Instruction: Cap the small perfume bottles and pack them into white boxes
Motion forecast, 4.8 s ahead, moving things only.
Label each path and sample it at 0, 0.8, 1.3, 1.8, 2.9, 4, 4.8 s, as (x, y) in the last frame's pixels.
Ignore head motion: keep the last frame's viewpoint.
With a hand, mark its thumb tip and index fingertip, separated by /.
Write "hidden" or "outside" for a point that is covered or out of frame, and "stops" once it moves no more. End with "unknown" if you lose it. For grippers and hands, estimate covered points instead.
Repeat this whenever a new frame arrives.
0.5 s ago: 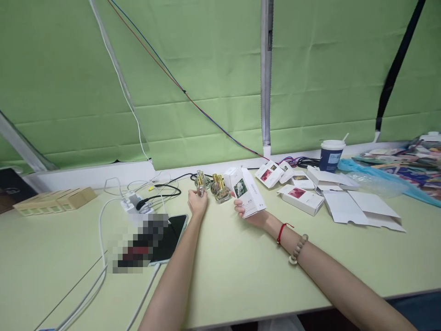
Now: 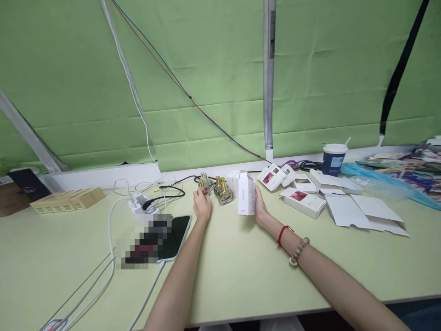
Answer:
white perfume box: (247, 195) (246, 196) (245, 196) (240, 197) (246, 200) (234, 212) (230, 214)
small glass perfume bottle: (204, 185) (205, 184) (204, 184) (204, 182) (214, 197) (225, 199) (225, 199)
left hand: (206, 195)/(206, 192) (205, 197)/(203, 186) (206, 191)/(201, 183) (208, 186)/(203, 186) (219, 201)/(212, 201) (234, 195)/(227, 195) (225, 191)/(223, 201)
right hand: (256, 185)/(244, 189) (254, 188)/(244, 192) (254, 187)/(242, 191) (250, 185)/(239, 190) (248, 197)/(252, 188) (235, 216)/(229, 203) (234, 222)/(228, 209)

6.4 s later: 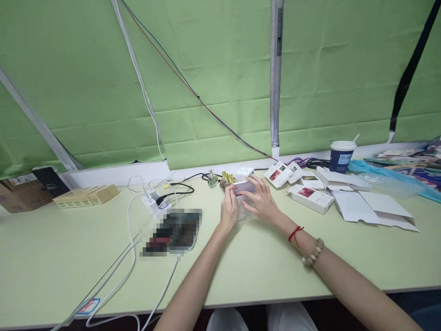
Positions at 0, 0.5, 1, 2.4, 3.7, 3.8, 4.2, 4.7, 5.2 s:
white perfume box: (245, 200) (246, 200) (245, 200) (246, 200) (249, 203) (249, 203) (252, 196) (261, 183) (252, 183)
left hand: (232, 191)/(236, 188) (238, 194)/(235, 184) (234, 192)/(235, 185) (239, 191)/(246, 191) (249, 200)/(247, 191) (248, 199)/(246, 191) (239, 203)/(233, 188) (247, 208)/(247, 200) (246, 207)/(245, 208)
right hand: (243, 201)/(239, 194) (246, 199)/(247, 183) (252, 191)/(250, 186) (257, 188)/(258, 183) (252, 191)/(250, 192) (251, 193)/(250, 192) (256, 205)/(256, 192) (258, 191)/(266, 179) (251, 196)/(261, 188)

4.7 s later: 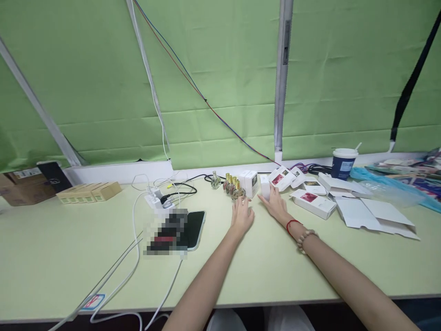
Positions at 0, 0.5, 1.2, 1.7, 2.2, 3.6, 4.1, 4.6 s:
left hand: (250, 210)/(251, 202) (250, 209)/(248, 210) (249, 234)/(250, 236) (287, 312)/(267, 278) (276, 302)/(267, 277) (276, 300)/(269, 251) (273, 301)/(269, 246) (279, 306)/(269, 247)
right hand: (261, 194)/(270, 182) (254, 199)/(264, 191) (268, 229)/(271, 217) (275, 266)/(275, 239) (283, 303)/(273, 245) (281, 297)/(275, 253) (288, 264)/(282, 249) (288, 255)/(285, 240)

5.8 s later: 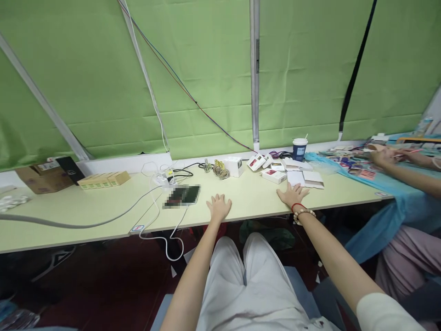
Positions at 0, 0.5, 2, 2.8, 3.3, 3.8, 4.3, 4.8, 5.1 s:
flat white box blank: (296, 178) (296, 178) (293, 177) (286, 176) (267, 179) (233, 184) (247, 185) (231, 186) (231, 190)
right hand: (279, 189)/(290, 183) (281, 189)/(294, 186) (278, 185)/(287, 178) (276, 186)/(272, 182) (257, 191)/(251, 189) (236, 193)/(234, 191) (236, 196)/(241, 184) (231, 196)/(228, 194) (232, 194)/(233, 188)

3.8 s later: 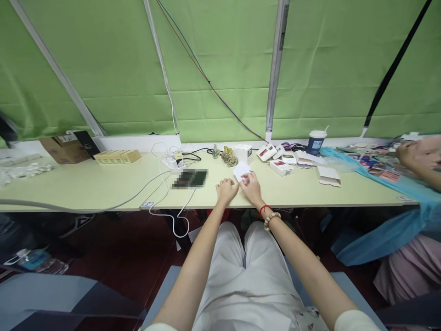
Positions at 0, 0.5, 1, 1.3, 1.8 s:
flat white box blank: (242, 171) (255, 174) (239, 173) (239, 177) (244, 178)
right hand: (243, 181)/(241, 178) (242, 184)/(249, 173) (238, 183)/(234, 181) (239, 181)/(240, 175) (242, 183)/(245, 175)

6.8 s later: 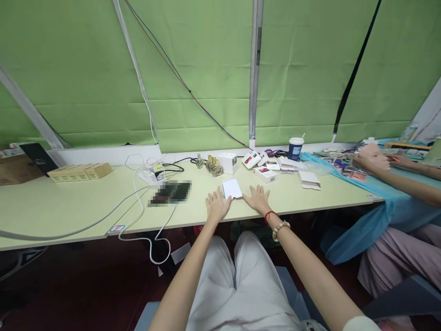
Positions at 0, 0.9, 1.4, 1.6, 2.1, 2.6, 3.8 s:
left hand: (229, 196)/(217, 188) (225, 198)/(226, 197) (225, 198)/(225, 197) (225, 198)/(224, 194) (230, 200)/(231, 201) (228, 197)/(221, 193) (226, 193)/(221, 188)

